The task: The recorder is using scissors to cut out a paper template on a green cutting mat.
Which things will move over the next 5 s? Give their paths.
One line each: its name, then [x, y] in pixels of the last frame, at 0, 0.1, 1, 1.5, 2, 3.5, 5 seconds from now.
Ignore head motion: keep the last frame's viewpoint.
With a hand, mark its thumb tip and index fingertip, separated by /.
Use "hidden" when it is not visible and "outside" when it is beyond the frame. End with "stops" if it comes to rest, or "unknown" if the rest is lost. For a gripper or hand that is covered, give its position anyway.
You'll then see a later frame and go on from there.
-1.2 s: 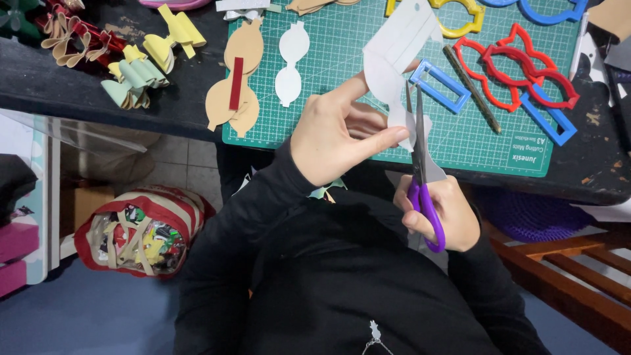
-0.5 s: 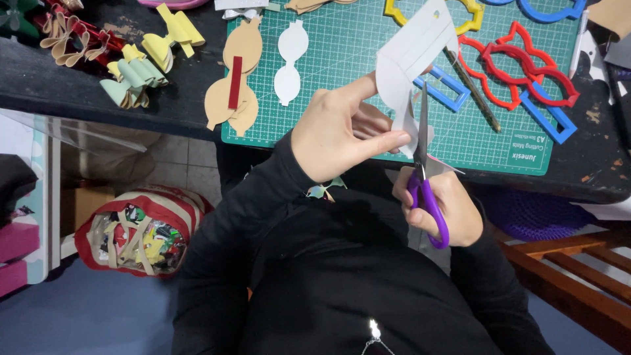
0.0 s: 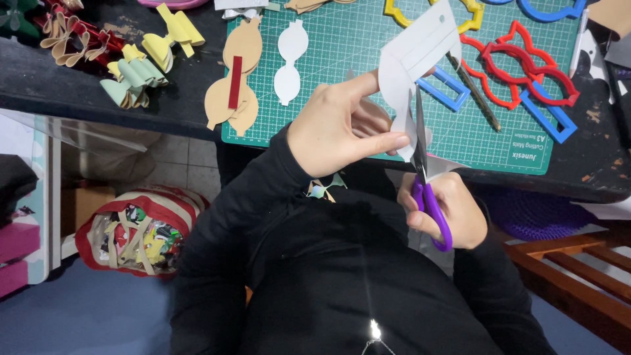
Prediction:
white paper template sheet: [406, 84] [408, 84] [409, 88] [415, 88] [422, 97] [429, 113] [420, 111]
left hand: [402, 138]/[408, 78] [403, 141]/[405, 76] [405, 140]/[412, 77] [404, 141]/[417, 79] [408, 149]/[426, 81] [405, 151]/[430, 88] [406, 141]/[396, 110]
right hand: [406, 222]/[420, 214] [405, 222]/[420, 213] [407, 221]/[419, 208] [407, 223]/[427, 211] [417, 225]/[431, 210] [414, 226]/[437, 209] [396, 209]/[407, 207]

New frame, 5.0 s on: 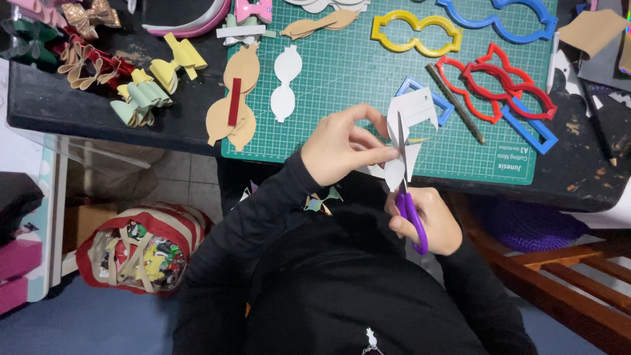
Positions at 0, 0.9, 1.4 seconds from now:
left hand: [392, 156]/[383, 128] [392, 156]/[390, 155] [393, 153]/[393, 151]

